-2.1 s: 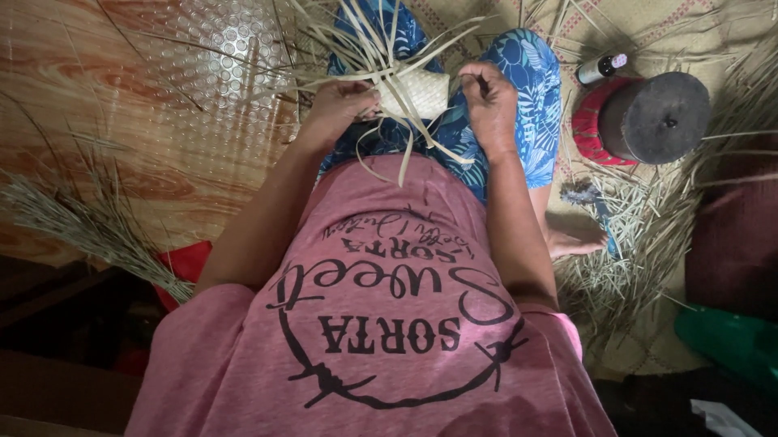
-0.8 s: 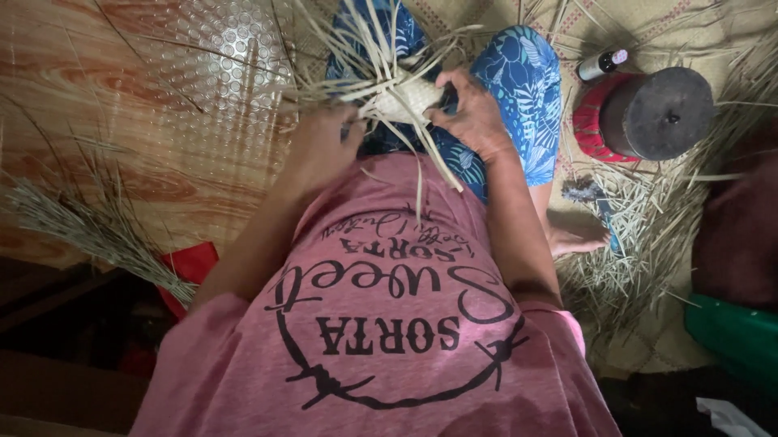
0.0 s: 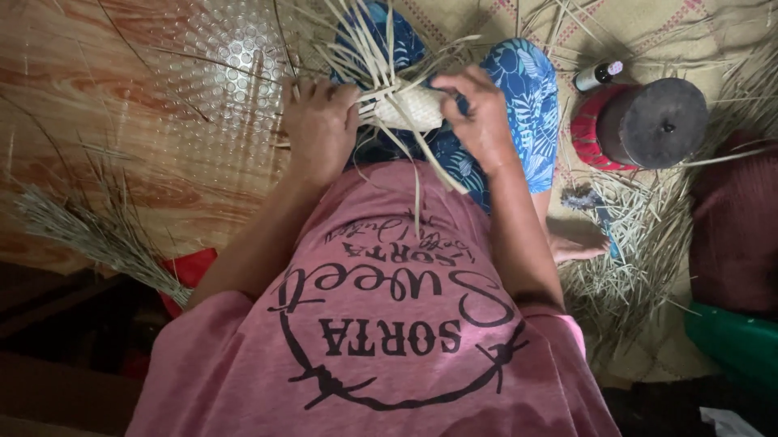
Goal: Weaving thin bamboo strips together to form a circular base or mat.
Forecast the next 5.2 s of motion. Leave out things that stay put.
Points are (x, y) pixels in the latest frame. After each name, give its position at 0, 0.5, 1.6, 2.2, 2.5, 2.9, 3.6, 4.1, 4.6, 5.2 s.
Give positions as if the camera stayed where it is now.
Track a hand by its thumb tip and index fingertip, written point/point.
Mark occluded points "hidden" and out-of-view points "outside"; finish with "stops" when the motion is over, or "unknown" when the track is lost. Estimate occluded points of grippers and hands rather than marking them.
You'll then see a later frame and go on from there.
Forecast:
small woven pouch with loose strip ends: (406, 107) (398, 111) (397, 116) (392, 117) (393, 119) (399, 115) (398, 114) (400, 119) stops
left hand: (348, 95)/(349, 102) (367, 108)/(374, 89) (387, 123)/(397, 115) (370, 109)/(368, 107) (375, 118)/(373, 113) (378, 118)/(380, 115) (379, 113)/(381, 107) (379, 115)/(378, 101) (385, 112)/(386, 116) (379, 107)/(381, 96)
right hand: (441, 99)/(433, 86) (401, 96)/(397, 88) (392, 107)/(385, 99) (382, 119)/(380, 123) (405, 112)/(403, 119) (403, 91)/(399, 92) (421, 119)/(398, 83) (380, 100)/(380, 93) (386, 121)/(384, 123) (391, 97)/(383, 83)

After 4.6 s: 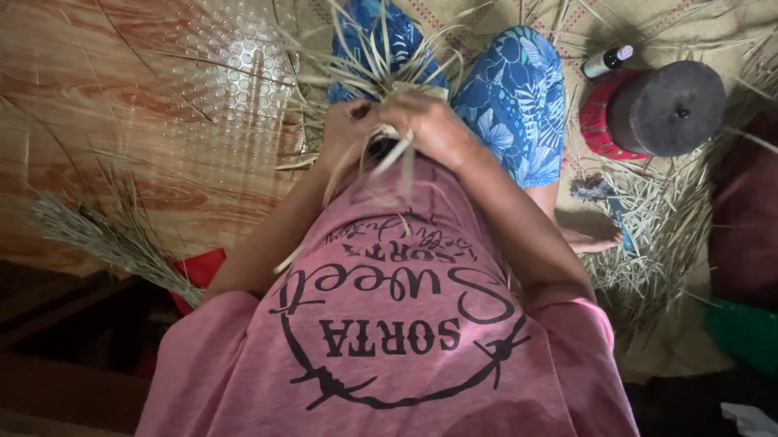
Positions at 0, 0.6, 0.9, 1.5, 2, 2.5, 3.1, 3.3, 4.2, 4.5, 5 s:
small woven pouch with loose strip ends: (396, 112) (400, 116) (396, 117) (401, 113) (404, 116) (393, 114) (402, 116) (401, 114) (396, 83) (369, 86) (364, 94)
left hand: (381, 110)/(382, 115) (374, 106)/(375, 94) (370, 106)/(376, 105) (375, 109)/(378, 107) (380, 107)/(383, 94) (372, 97)/(374, 91) (375, 105)/(377, 104) (372, 104)/(376, 99) (366, 47)/(370, 40) unknown
right hand: (381, 119)/(379, 121) (386, 95)/(377, 82) (394, 111)/(391, 112) (383, 73)/(373, 70) (386, 92)/(377, 83) (387, 113)/(388, 112) (382, 82)/(376, 77) (390, 84)/(383, 78) (426, 7)/(411, 4) (437, 25)/(430, 18) (427, 50)/(420, 46)

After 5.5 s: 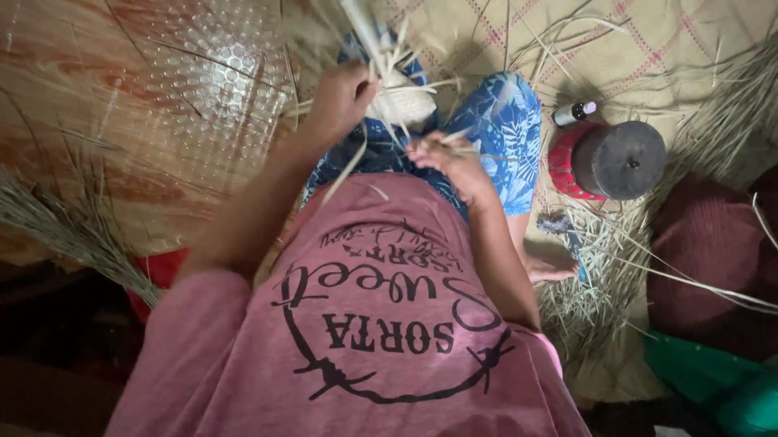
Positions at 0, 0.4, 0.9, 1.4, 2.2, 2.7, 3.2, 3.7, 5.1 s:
small woven pouch with loose strip ends: (400, 100) (407, 104) (407, 113) (412, 101) (395, 110) (398, 112) (428, 109) (411, 111) (410, 118)
left hand: (376, 82)/(371, 85) (383, 100)/(376, 99) (390, 106)/(388, 107) (390, 99)/(386, 105) (387, 100)/(385, 95) (388, 102)/(385, 95) (394, 102)/(389, 83) (359, 63)/(361, 70) (386, 117)/(381, 112)
right hand: (423, 150)/(422, 148) (509, 171)/(516, 170) (420, 108)/(417, 93) (401, 117)/(404, 114) (407, 98)/(395, 88) (404, 97)/(394, 85) (377, 123)/(370, 115) (401, 117)/(397, 114) (410, 110)/(407, 107)

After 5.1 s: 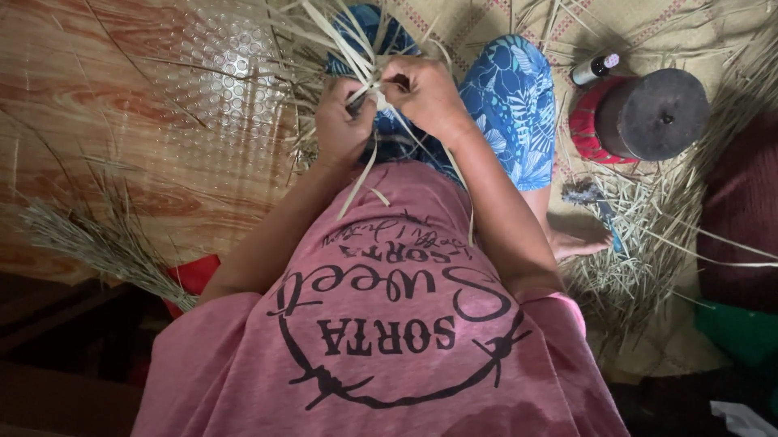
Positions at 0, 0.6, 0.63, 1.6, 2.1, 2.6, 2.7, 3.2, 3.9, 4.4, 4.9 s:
small woven pouch with loose strip ends: (393, 98) (396, 112) (396, 112) (400, 106) (395, 108) (393, 111) (393, 111) (399, 109) (403, 111) (412, 108) (406, 89)
left hand: (369, 100)/(363, 96) (373, 113)/(370, 110) (374, 114)/(369, 110) (376, 104)/(377, 100) (381, 101)/(378, 94) (379, 97)/(382, 98) (376, 99)/(382, 99) (378, 102)/(380, 99) (386, 97)/(388, 88) (384, 92)/(385, 84) (375, 81)/(383, 73)
right hand: (391, 89)/(386, 86) (395, 88)/(392, 93) (395, 87)/(392, 93) (413, 79)/(411, 74) (386, 91)/(386, 93) (395, 113)/(388, 110) (402, 115)/(386, 102) (390, 73)/(371, 71) (404, 87)/(398, 79) (402, 72)/(393, 62) (398, 48)/(398, 46)

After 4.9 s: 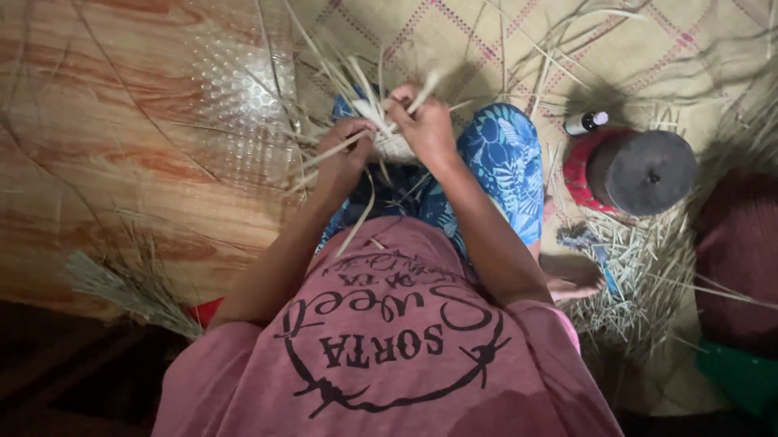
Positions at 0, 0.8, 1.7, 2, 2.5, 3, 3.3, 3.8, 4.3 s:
small woven pouch with loose strip ends: (395, 142) (386, 143) (375, 142) (379, 133) (380, 140) (395, 136) (385, 141) (384, 141) (396, 138)
left hand: (367, 136)/(374, 129) (364, 134)/(368, 135) (366, 135)/(367, 137) (363, 134)/(366, 141) (365, 133)/(363, 132) (373, 138)/(376, 150) (368, 135)/(364, 131) (376, 124)/(369, 124) (362, 139)/(360, 141)
right hand: (388, 108)/(388, 106) (375, 132)/(368, 124) (359, 116)/(342, 108) (355, 94)/(348, 78) (364, 127)/(364, 115) (381, 169)/(377, 166) (387, 138)/(374, 125) (378, 136)/(378, 134) (365, 156)/(376, 143)

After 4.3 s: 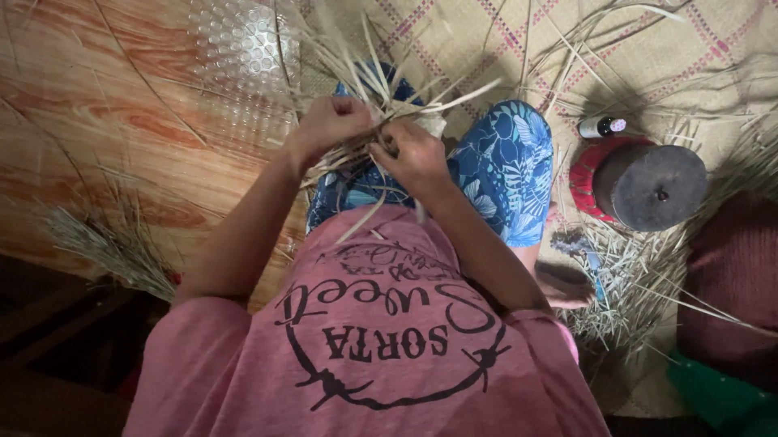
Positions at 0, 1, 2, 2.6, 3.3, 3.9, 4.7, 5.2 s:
small woven pouch with loose strip ends: (406, 127) (391, 132) (395, 131) (399, 132) (390, 133) (391, 135) (397, 135) (397, 138)
left hand: (370, 124)/(368, 126) (368, 135)/(363, 128) (367, 135)/(370, 126) (385, 140)/(382, 132) (370, 130)/(372, 121) (374, 138)/(373, 131) (378, 140)/(379, 133) (379, 142)/(382, 136)
right hand: (372, 143)/(385, 130) (392, 126)/(387, 126) (395, 103)/(398, 107) (405, 105)/(410, 105) (385, 109)/(383, 112) (381, 122)/(384, 126) (406, 112)/(413, 118) (409, 112)/(416, 115)

